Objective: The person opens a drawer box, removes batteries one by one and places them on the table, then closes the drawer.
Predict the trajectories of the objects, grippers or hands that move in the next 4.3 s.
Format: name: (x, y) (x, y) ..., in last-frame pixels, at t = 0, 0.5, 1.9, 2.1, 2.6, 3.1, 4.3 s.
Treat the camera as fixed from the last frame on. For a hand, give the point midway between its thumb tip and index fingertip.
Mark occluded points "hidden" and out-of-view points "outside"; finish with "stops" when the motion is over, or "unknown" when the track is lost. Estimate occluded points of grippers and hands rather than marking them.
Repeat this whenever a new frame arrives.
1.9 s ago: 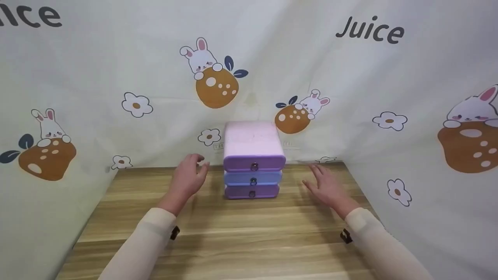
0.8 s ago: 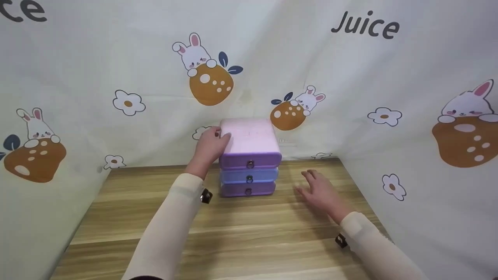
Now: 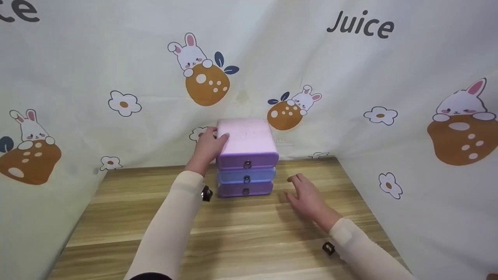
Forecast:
right hand: (283, 189) (255, 185) (243, 173) (243, 173) (243, 173) (243, 173) (247, 187)

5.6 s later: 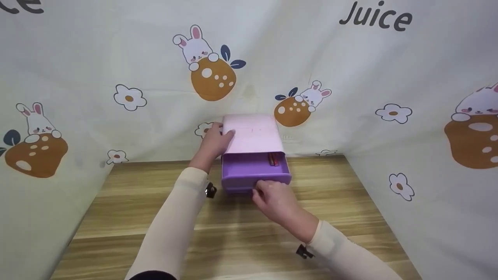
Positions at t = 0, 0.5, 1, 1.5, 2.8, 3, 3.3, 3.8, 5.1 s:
right hand: (254, 197) (255, 199) (255, 202) (255, 206) (255, 210) (255, 211) (257, 207) (260, 176) (268, 174)

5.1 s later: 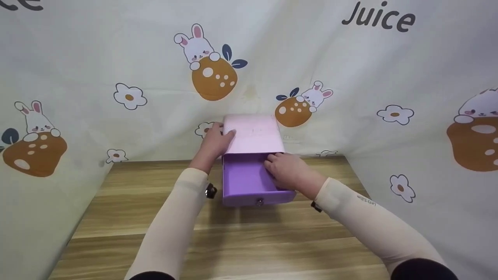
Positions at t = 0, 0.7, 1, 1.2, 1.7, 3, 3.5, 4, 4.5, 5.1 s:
gold and black battery: hidden hidden hidden hidden (272, 171) (293, 151) (294, 151) (293, 154) (293, 159) (292, 162)
right hand: (268, 174) (267, 174) (267, 175) (268, 175) (270, 174) (288, 157) (289, 157) (289, 159) (287, 165) (287, 167)

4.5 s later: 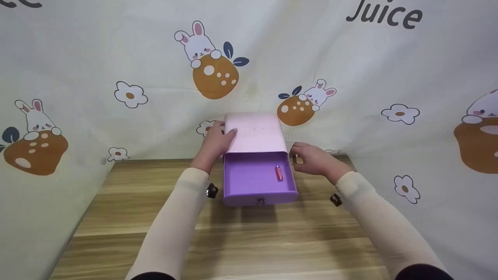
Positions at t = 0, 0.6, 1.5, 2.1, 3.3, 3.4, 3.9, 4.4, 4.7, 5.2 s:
right hand: (289, 164) (289, 166) (285, 170) (286, 173) (281, 174) (281, 173) (282, 172) (290, 162) (294, 155) (287, 155)

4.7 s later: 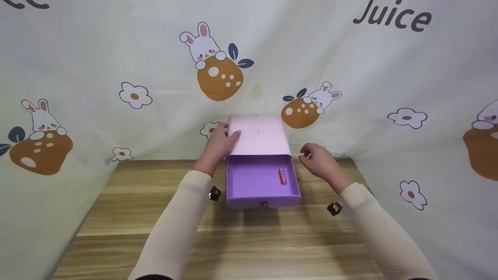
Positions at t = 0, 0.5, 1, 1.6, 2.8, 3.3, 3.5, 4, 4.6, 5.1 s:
red battery: (282, 177) (282, 177) hidden hidden hidden hidden hidden (275, 167) (296, 166) (305, 160)
right hand: (298, 158) (291, 157) (277, 168) (272, 171) (274, 173) (273, 173) (272, 176) (271, 176) (286, 161) (296, 155)

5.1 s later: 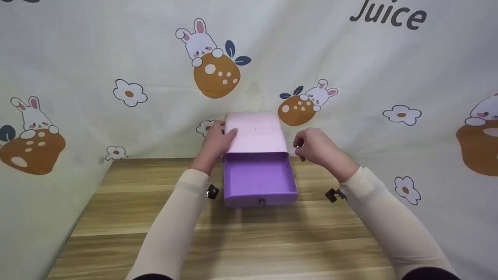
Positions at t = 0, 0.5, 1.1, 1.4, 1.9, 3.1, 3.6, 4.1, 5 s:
red battery: (302, 157) (307, 153) (309, 150) (309, 150) (307, 152) (304, 159) (302, 161) (302, 163) (300, 167)
right hand: (294, 153) (300, 149) (302, 147) (303, 147) (301, 149) (298, 156) (298, 158) (297, 160) (296, 163)

